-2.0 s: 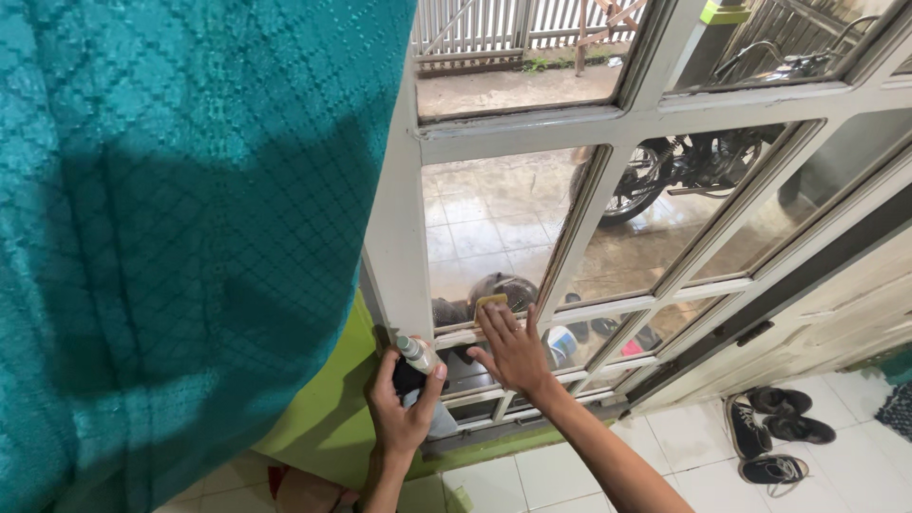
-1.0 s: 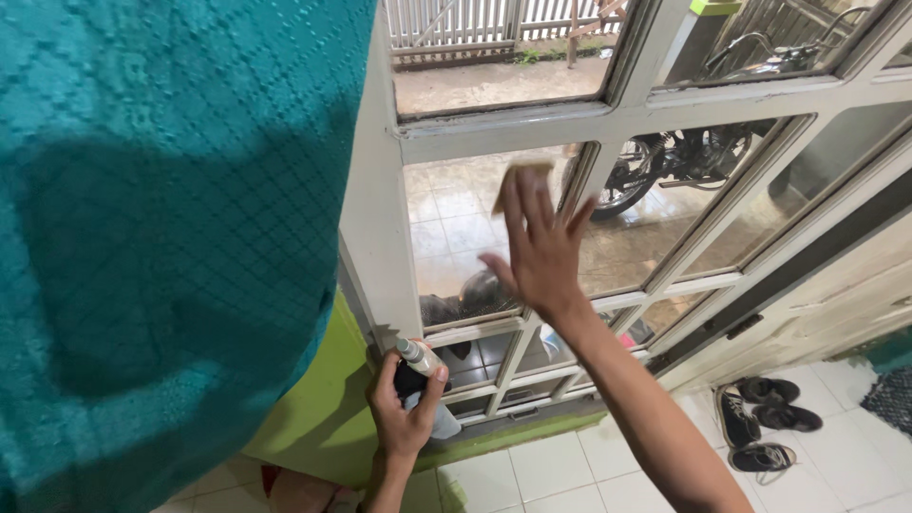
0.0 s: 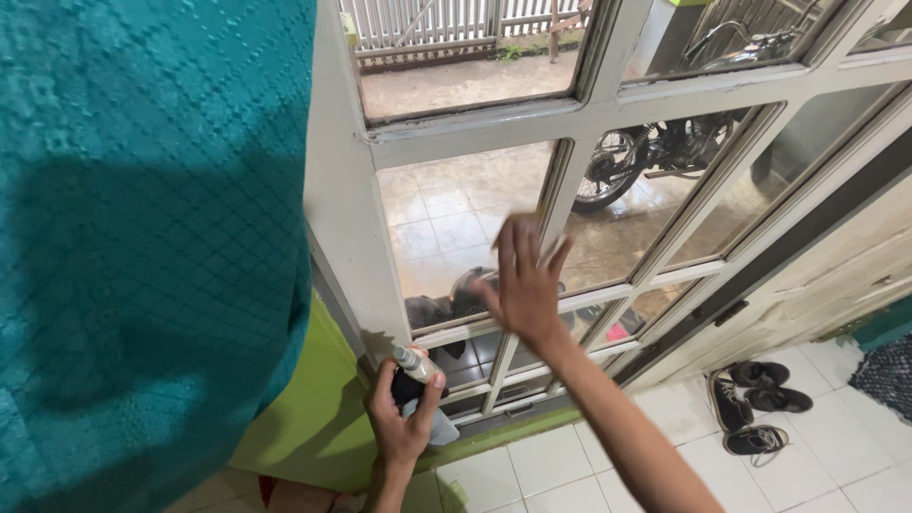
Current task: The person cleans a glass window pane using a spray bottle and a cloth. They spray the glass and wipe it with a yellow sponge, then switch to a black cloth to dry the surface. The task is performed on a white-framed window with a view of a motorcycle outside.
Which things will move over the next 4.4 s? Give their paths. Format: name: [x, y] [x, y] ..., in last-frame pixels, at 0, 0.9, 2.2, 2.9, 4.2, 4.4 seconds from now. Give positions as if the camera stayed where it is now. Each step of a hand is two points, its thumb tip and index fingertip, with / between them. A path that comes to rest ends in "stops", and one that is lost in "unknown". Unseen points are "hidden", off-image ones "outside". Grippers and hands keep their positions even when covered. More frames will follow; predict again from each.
yellow sponge: [522, 225] [501, 277] [496, 206] [462, 244] [426, 304] [426, 301]
small clear spray bottle: [416, 366] [407, 365] [391, 364] [384, 371] stops
black cloth: [405, 386] [395, 388] [381, 389] [374, 394] stops
light gray cloth: [442, 429] [436, 427] [420, 426] [416, 432] stops
left hand: [438, 374]/[422, 354] [429, 373]/[413, 354] [414, 374]/[397, 353] [407, 380]/[389, 360] stops
right hand: [472, 280]/[511, 222] [464, 320]/[491, 272] [454, 268]/[485, 210] [428, 296]/[449, 239] [409, 352]/[420, 301] [410, 350]/[418, 300]

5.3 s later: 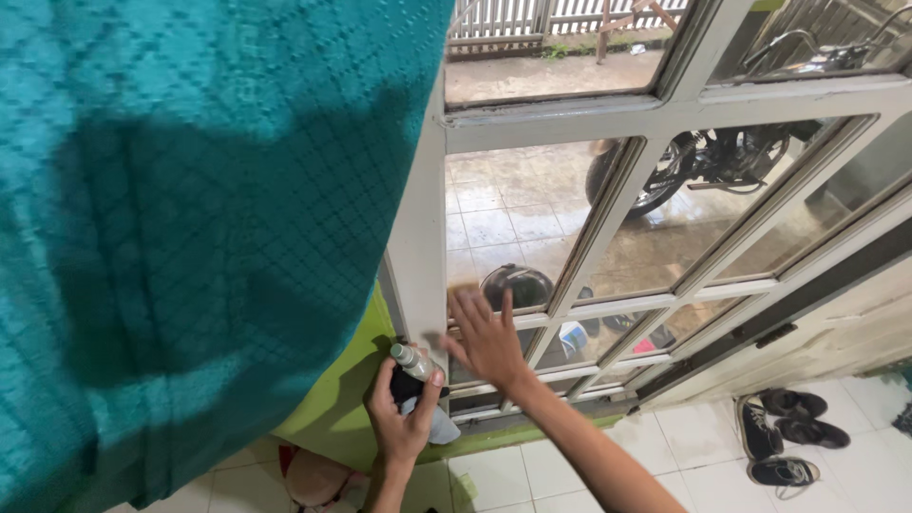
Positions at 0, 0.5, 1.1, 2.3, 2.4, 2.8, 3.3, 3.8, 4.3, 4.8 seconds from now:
yellow sponge: [463, 294] [477, 285] [494, 161] [598, 162] [597, 162] [585, 176] [586, 235] [598, 166] [606, 161] [538, 168]
small clear spray bottle: [416, 363] [414, 363] [425, 357] [435, 360] [434, 360] [434, 360] [445, 365] [453, 367] [452, 368] [434, 367]
black cloth: [405, 385] [403, 384] [414, 378] [424, 382] [423, 382] [423, 382] [431, 388] [439, 390] [437, 389] [418, 389]
light gray cloth: [442, 427] [441, 423] [451, 418] [461, 425] [460, 424] [459, 424] [469, 431] [474, 436] [473, 436] [457, 433]
left hand: [436, 374]/[420, 352] [435, 373]/[416, 352] [445, 367]/[426, 344] [457, 370]/[442, 349] [457, 371]/[442, 350] [456, 372]/[438, 349] [466, 379]/[450, 355] [475, 381]/[458, 356] [472, 379]/[456, 355] [453, 380]/[439, 356]
right hand: [440, 339]/[453, 291] [452, 332]/[468, 282] [438, 244]/[475, 171] [520, 223]/[587, 165] [528, 221]/[590, 167] [560, 206]/[576, 178] [600, 237]/[597, 218] [612, 177]/[632, 172] [579, 171]/[611, 164] [535, 185]/[551, 171]

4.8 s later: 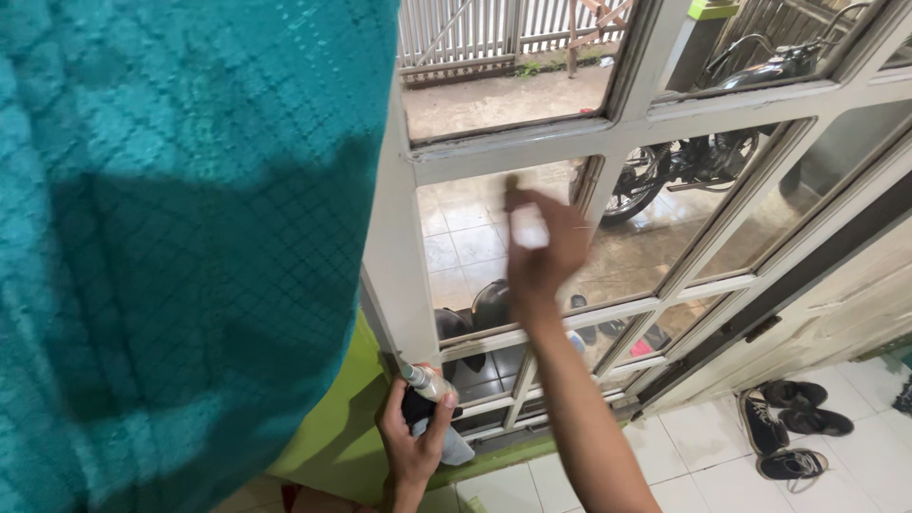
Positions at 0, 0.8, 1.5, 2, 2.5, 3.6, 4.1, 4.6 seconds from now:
yellow sponge: [513, 187] [549, 191] [490, 219] [559, 217] [559, 231] [449, 274] [494, 267] [557, 260]
light gray cloth: [455, 447] [453, 444] [455, 442] [456, 436] stops
left hand: [448, 395]/[434, 372] [448, 392]/[433, 371] [448, 391]/[432, 367] [449, 384]/[433, 361] [446, 378]/[430, 355] [445, 379]/[424, 352] [450, 378]/[432, 357] [446, 378]/[430, 356]
right hand: [512, 202]/[524, 189] [544, 195]/[553, 193] [490, 239]/[497, 226] [548, 231]/[558, 219] [556, 240]/[564, 233] [451, 289]/[456, 278] [494, 280]/[497, 273] [549, 274]/[557, 266]

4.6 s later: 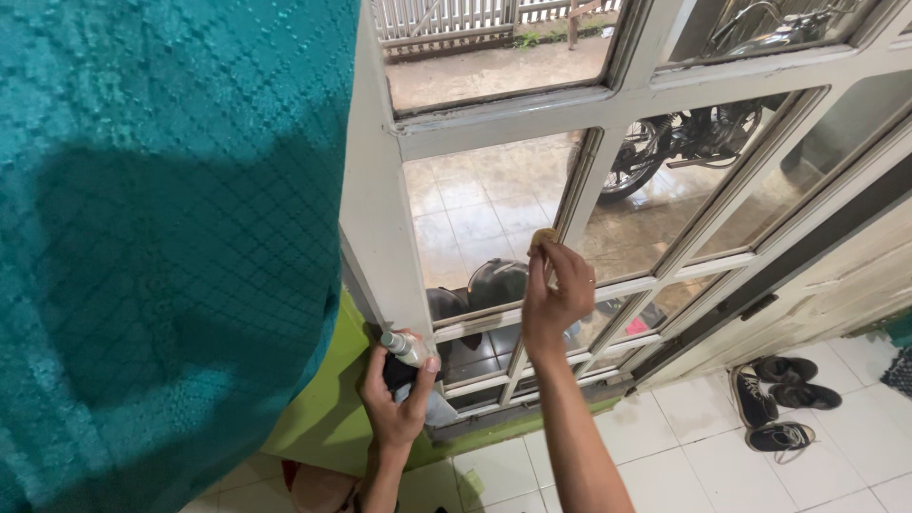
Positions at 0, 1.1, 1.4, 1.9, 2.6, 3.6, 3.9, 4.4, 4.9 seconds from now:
yellow sponge: [543, 239] [463, 274] [522, 263] [527, 263] [498, 288] [489, 278] [489, 276] [536, 269] [466, 309]
small clear spray bottle: [408, 349] [405, 357] [408, 358] [404, 359] [408, 354] [402, 365] [404, 366] [406, 372] [423, 367]
black cloth: [396, 372] [394, 379] [396, 381] [393, 381] [396, 376] [389, 388] [392, 389] [395, 395] [411, 389]
light gray cloth: [439, 410] [435, 412] [434, 416] [431, 416] [434, 414] [430, 424] [434, 427] [436, 432] [450, 427]
left hand: [430, 360]/[415, 338] [427, 368]/[409, 344] [428, 369]/[412, 346] [425, 368]/[407, 345] [430, 366]/[411, 343] [422, 375]/[405, 351] [425, 377]/[407, 354] [425, 380]/[409, 360] [442, 377]/[427, 357]
right hand: [535, 254]/[542, 245] [463, 285]/[469, 280] [516, 273]/[521, 263] [517, 269]/[524, 262] [501, 297]/[500, 284] [494, 289]/[495, 280] [497, 295]/[488, 280] [531, 279]/[537, 269] [468, 317]/[474, 309]

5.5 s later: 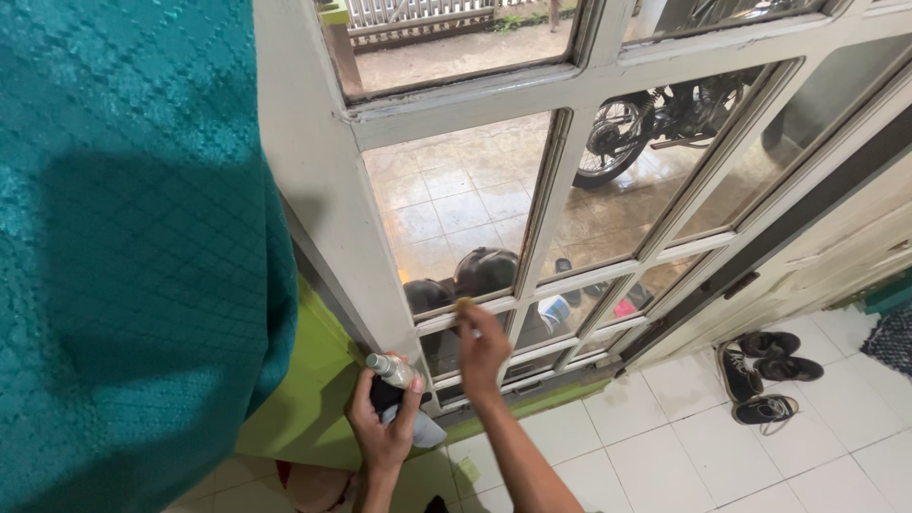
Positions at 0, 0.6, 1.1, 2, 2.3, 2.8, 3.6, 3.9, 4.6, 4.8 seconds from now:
yellow sponge: [465, 306] [509, 286] [504, 284] [438, 286] [504, 267] [504, 260] [511, 263] [440, 301] [397, 234] [390, 222]
right hand: [462, 316]/[463, 305] [504, 292]/[507, 283] [505, 294]/[505, 285] [440, 297]/[442, 287] [499, 276]/[504, 265] [497, 273]/[503, 264] [507, 271]/[511, 260] [448, 313]/[442, 299] [417, 245]/[397, 233] [418, 240]/[391, 222]

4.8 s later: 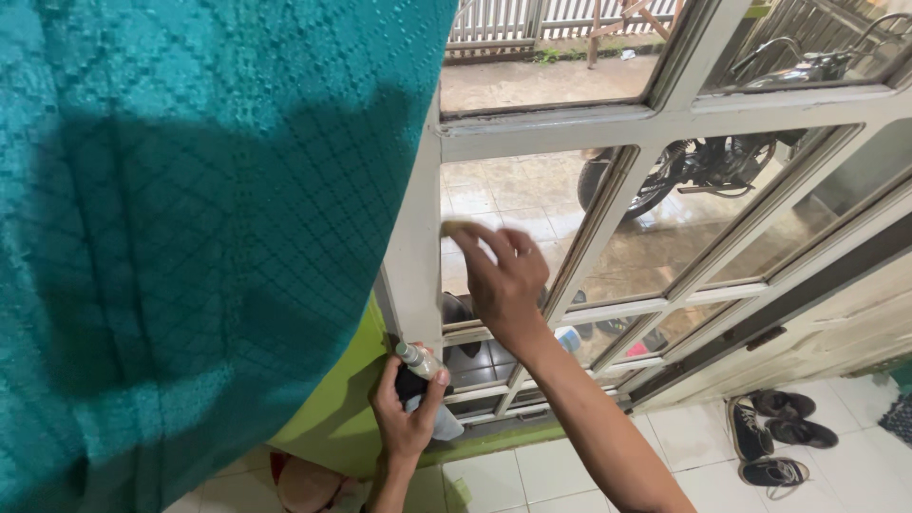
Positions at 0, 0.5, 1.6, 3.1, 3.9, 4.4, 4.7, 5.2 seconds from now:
yellow sponge: [452, 228] [452, 213] [549, 163] [548, 220] [518, 339] [503, 335] [482, 339] [482, 341]
small clear spray bottle: [420, 362] [422, 358] [431, 355] [444, 355] [517, 361] [508, 357] [483, 358] [482, 362]
black cloth: [409, 383] [408, 380] [418, 377] [431, 376] [501, 384] [504, 381] [515, 390] [536, 380]
light gray cloth: [445, 423] [443, 421] [454, 418] [468, 421] [534, 452] [547, 425] [530, 421] [531, 430]
left hand: [442, 372]/[426, 352] [440, 370]/[426, 350] [452, 367]/[437, 344] [466, 367]/[449, 342] [528, 382]/[522, 351] [512, 371]/[501, 340] [481, 368]/[478, 343] [469, 368]/[480, 346]
right hand: [474, 248]/[456, 229] [482, 238]/[461, 219] [541, 171]/[546, 168] [546, 231]/[551, 223] [534, 351]/[521, 345] [553, 387]/[539, 370] [549, 390]/[542, 397] [583, 364]/[554, 365]

